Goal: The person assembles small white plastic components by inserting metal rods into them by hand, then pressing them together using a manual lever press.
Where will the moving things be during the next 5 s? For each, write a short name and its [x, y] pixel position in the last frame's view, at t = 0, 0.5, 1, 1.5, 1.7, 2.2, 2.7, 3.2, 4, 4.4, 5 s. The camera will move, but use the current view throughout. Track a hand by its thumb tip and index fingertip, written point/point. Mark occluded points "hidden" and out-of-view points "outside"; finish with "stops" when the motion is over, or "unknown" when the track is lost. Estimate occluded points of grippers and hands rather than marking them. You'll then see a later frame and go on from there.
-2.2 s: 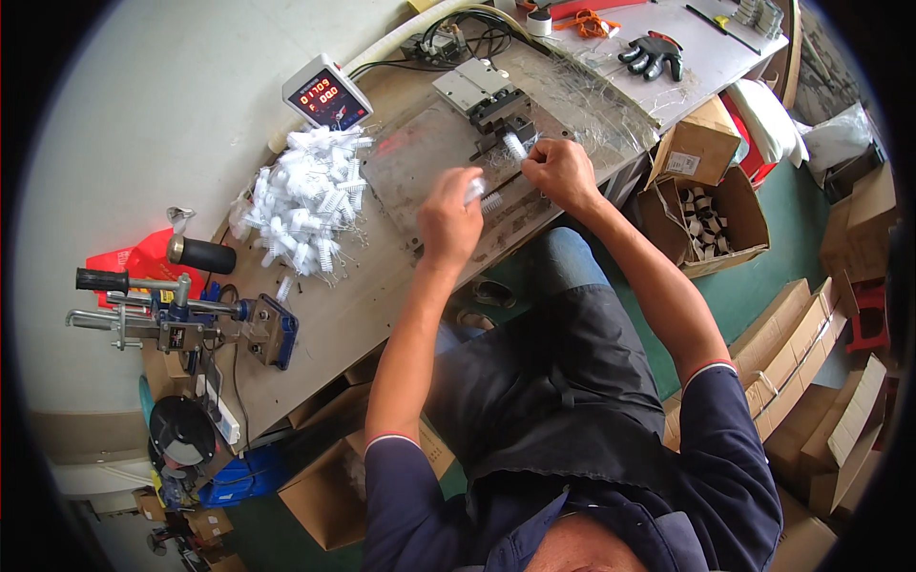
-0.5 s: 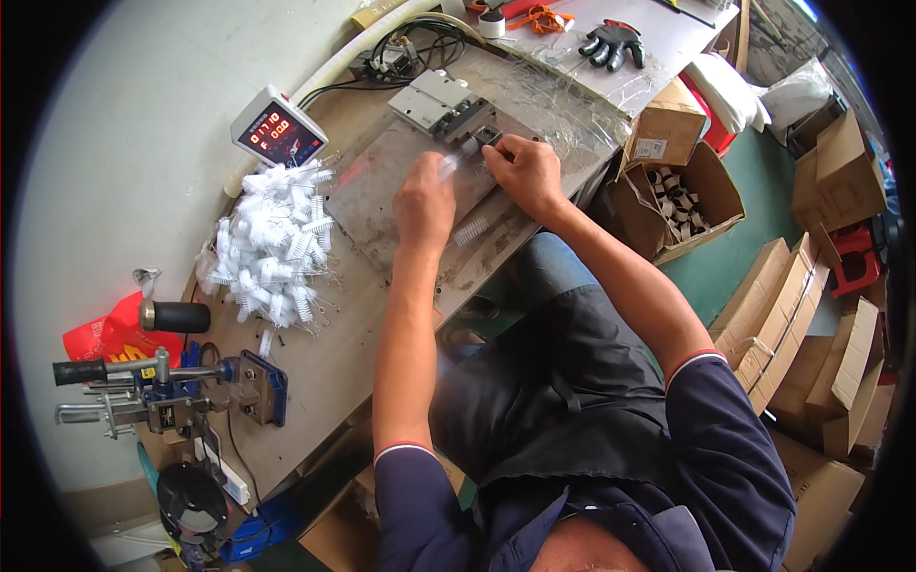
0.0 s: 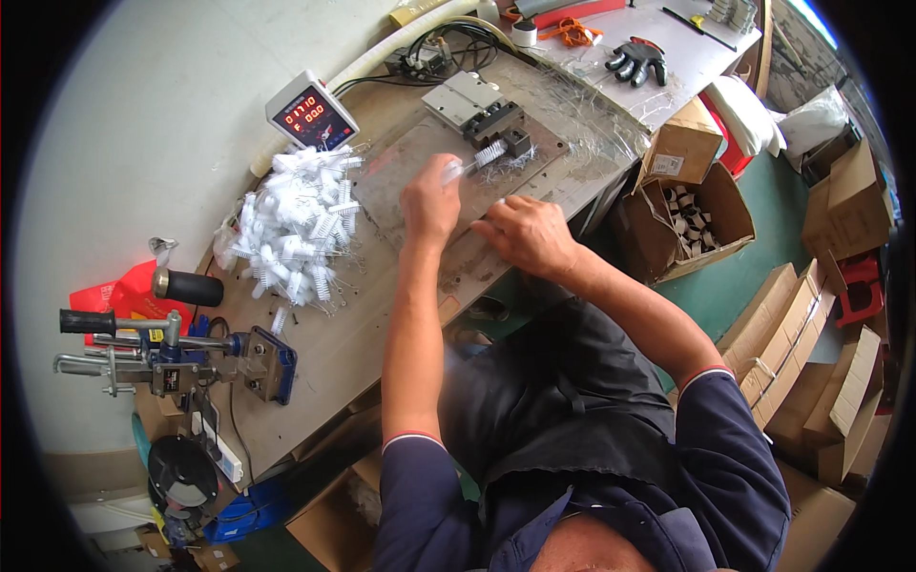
white bristle brush with wire stem: [488, 153] [490, 167] [462, 141] [459, 141] [460, 140] [460, 140] [471, 147] [494, 161] [466, 143] [478, 148] [438, 139]
white bristle brush with wire stem: [452, 172] [455, 183] [437, 176] [434, 174] [435, 174] [436, 173] [441, 175] [470, 180] [436, 182] [443, 183] [414, 177]
white bristle brush with wire stem: [508, 211] [521, 200] [521, 174] [510, 156] [508, 153] hidden hidden hidden [500, 160] [498, 160] [492, 168]
left hand: [458, 169]/[453, 161] [458, 182]/[456, 174] [442, 179]/[444, 167] [438, 176]/[440, 165] [439, 175]/[439, 164] [437, 171]/[437, 166] [441, 175]/[441, 166] [464, 179]/[466, 168] [446, 172]/[443, 170] [450, 173]/[446, 171] [434, 170]/[442, 173]
right hand: [484, 232]/[500, 224] [524, 218]/[527, 202] [537, 191]/[536, 176] [528, 166]/[528, 155] [524, 163]/[526, 154] unknown

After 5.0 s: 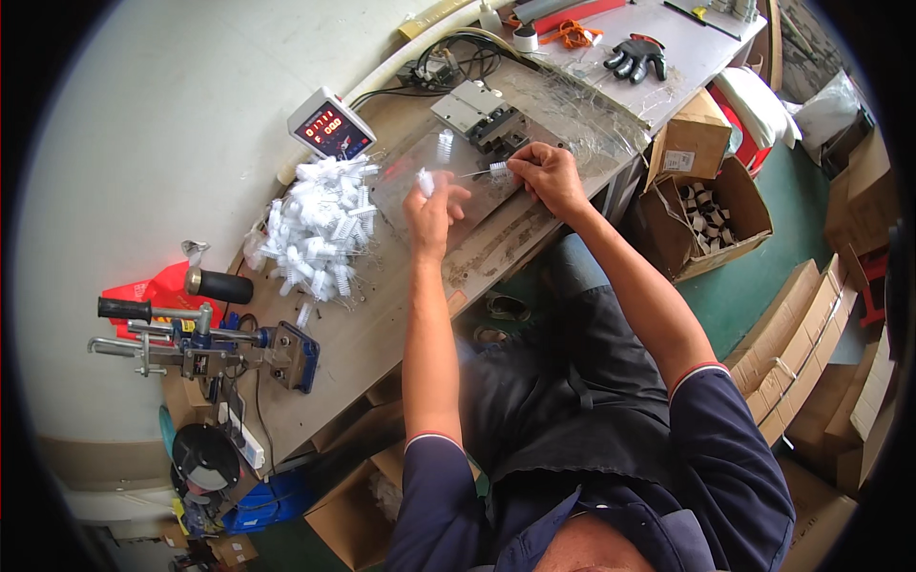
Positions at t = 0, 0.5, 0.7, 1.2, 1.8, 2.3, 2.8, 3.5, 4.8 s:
white bristle brush with wire stem: [445, 146] [396, 240] [358, 381] hidden hidden hidden hidden hidden hidden
white bristle brush with wire stem: [425, 182] [402, 283] [380, 416] hidden hidden hidden hidden hidden hidden
white bristle brush with wire stem: [497, 170] [478, 230] [456, 263] [403, 371] [333, 390] [275, 349] [275, 347] [269, 350] hidden
metal press lever with black grip: [147, 310] hidden hidden hidden hidden hidden hidden [241, 363] [265, 333]
left hand: [443, 175]/[451, 177] [405, 273]/[414, 269] [377, 402]/[378, 394] [372, 454]/[366, 447] [335, 397]/[336, 389] [274, 359]/[277, 352] [273, 353]/[277, 350] [275, 357]/[278, 353] [274, 361]/[278, 357]
right hand: [510, 164]/[511, 166] [491, 218]/[490, 218] [466, 249]/[464, 250] [410, 359]/[405, 356] [350, 369]/[334, 350] [164, 272]/[173, 252] unknown

